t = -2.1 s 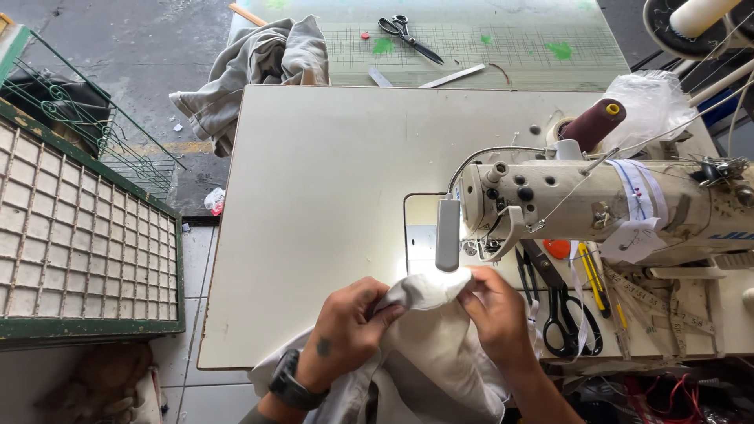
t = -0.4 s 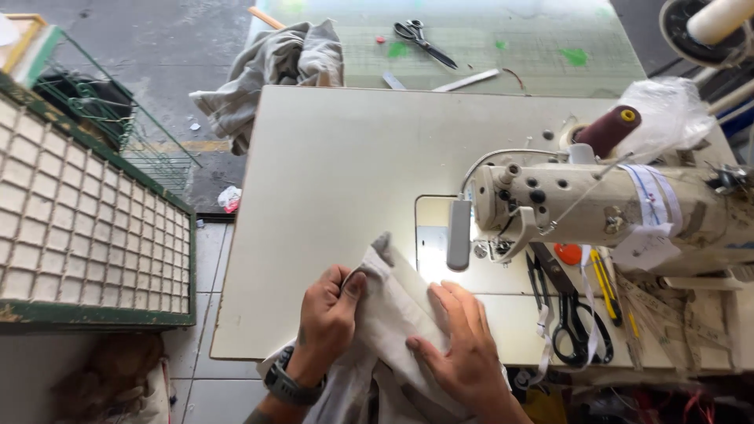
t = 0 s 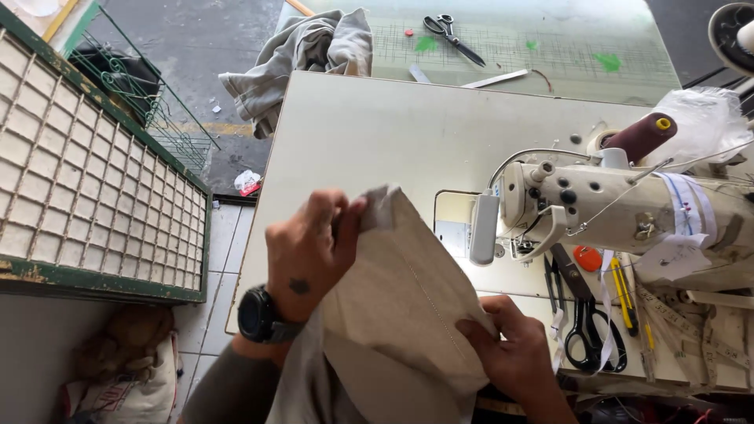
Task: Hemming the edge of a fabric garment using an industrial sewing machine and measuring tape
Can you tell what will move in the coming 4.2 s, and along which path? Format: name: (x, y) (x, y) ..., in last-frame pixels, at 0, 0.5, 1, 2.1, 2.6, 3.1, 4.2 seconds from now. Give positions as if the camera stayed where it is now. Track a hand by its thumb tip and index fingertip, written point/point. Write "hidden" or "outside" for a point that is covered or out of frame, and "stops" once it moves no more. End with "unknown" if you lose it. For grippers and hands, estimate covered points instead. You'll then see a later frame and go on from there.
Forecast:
light gray fabric garment: (389, 324) (362, 251) (358, 279) (432, 365) (442, 373) (440, 362) (366, 358)
left hand: (362, 209)/(344, 213) (374, 61)/(318, 67) (396, 56)/(385, 81) (464, 261)/(458, 265) (480, 300)/(479, 284) (443, 296)/(437, 277) (345, 276)/(369, 270)
right hand: (467, 318)/(475, 315) (478, 299)/(491, 298) (433, 352)/(438, 330) (496, 299)/(514, 299) (480, 268)/(493, 279) (492, 282)/(481, 262) (396, 369)/(402, 340)

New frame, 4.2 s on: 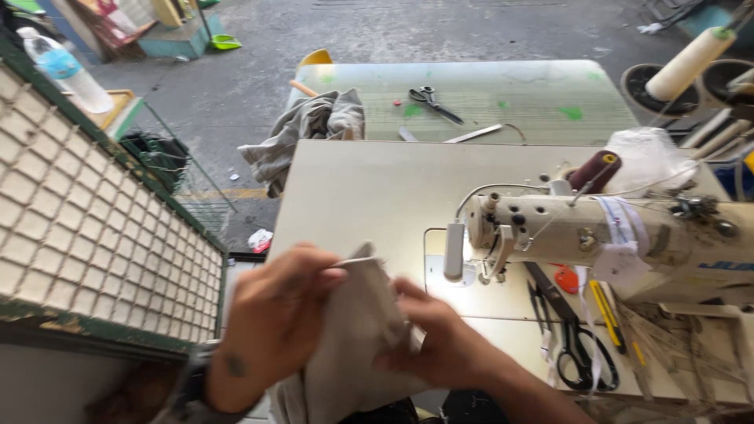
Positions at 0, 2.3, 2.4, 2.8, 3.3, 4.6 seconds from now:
light gray fabric garment: (348, 347) (292, 297) (148, 327) (340, 245) (361, 247) (354, 255)
left hand: (327, 279)/(344, 273) outside outside (334, 27)/(325, 33) (389, 127)/(380, 133) (420, 226)/(419, 228)

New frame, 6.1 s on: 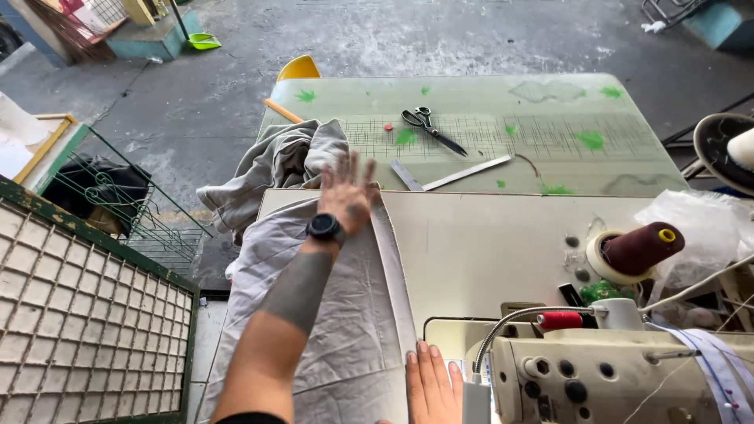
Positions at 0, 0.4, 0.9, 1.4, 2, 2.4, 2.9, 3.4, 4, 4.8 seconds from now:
light gray fabric garment: (330, 324) (327, 322) (327, 318) (323, 316) (327, 318) (325, 321) (327, 322) (328, 317) (325, 357) (313, 394)
left hand: (378, 192)/(373, 159) (390, 222)/(385, 220) (391, 231)/(396, 232) (336, 163)/(337, 170) (343, 183)/(340, 185) (364, 188)/(354, 189) (379, 199)/(376, 183) (320, 155)/(325, 158) (374, 204)/(363, 172) (389, 345)/(392, 336)
right hand: (376, 419)/(411, 353) (374, 420)/(409, 353) (375, 417)/(409, 353) (374, 417)/(408, 352) (374, 416)/(408, 352) (403, 383)/(398, 354) (383, 405)/(398, 353) (407, 376)/(398, 353) outside outside

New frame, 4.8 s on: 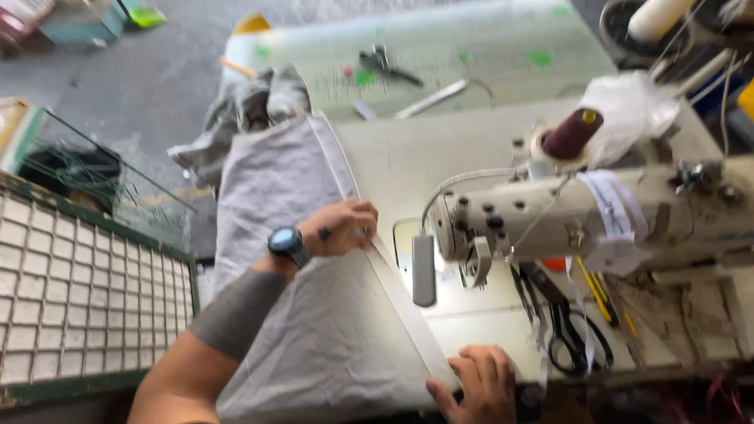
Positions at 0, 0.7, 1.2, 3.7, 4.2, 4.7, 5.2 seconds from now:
light gray fabric garment: (306, 289) (316, 289) (314, 272) (320, 283) (325, 289) (318, 290) (325, 290)
left hand: (368, 247)/(368, 237) (381, 239)/(380, 222) (369, 206)/(368, 174) (285, 150)/(253, 129) (271, 144)/(267, 133) (372, 245)/(368, 240) (378, 244)/(370, 242)
right hand: (428, 380)/(452, 361) (414, 365)/(415, 315) (422, 394)/(440, 331) unknown

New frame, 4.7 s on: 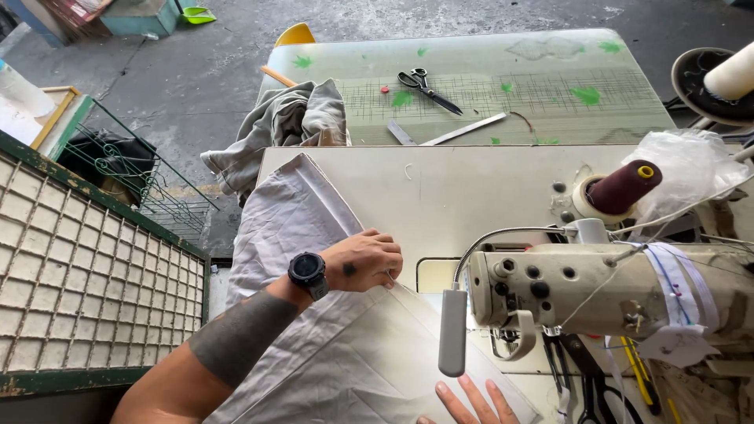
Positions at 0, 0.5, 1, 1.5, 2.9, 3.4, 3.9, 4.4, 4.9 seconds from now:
light gray fabric garment: (330, 324) (337, 327) (324, 316) (333, 327) (334, 321) (328, 321) (339, 338) (334, 362) (334, 341)
left hand: (392, 283)/(388, 277) (397, 282)/(390, 278) (402, 329)/(416, 293) (409, 352)/(419, 302) (406, 315)/(403, 316) (408, 315)/(408, 316) (418, 323)/(418, 310) (334, 251)/(324, 214) (292, 191)/(261, 176)

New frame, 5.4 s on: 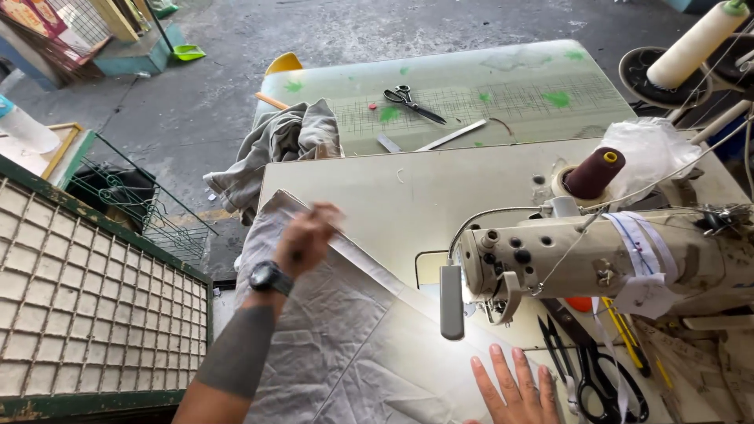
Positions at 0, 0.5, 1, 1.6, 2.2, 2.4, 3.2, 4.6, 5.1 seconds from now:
light gray fabric garment: (353, 342) (353, 342) (354, 341) (362, 341) (366, 328) (389, 317) (413, 319) (413, 319) (404, 315)
beige measuring tape: (695, 351) (695, 351) (695, 351) (695, 351) (695, 351) (695, 351) (695, 351) outside outside
white ribbon strip: (610, 353) (610, 353) (610, 353) (610, 353) (610, 353) (610, 353) (647, 415) (634, 382) (634, 382)
left hand: (332, 225)/(336, 217) (334, 207)/(337, 214) (395, 287)/(391, 285) (406, 280)/(407, 271) (474, 388)/(489, 363) (511, 394)/(524, 384) (521, 400)/(550, 392) (528, 403)/(542, 393) (521, 399)/(530, 385)
right hand: (456, 421)/(476, 355) (458, 420)/(477, 356) outside/(478, 360) outside/(520, 370) outside outside outside outside (555, 406)/(539, 393)

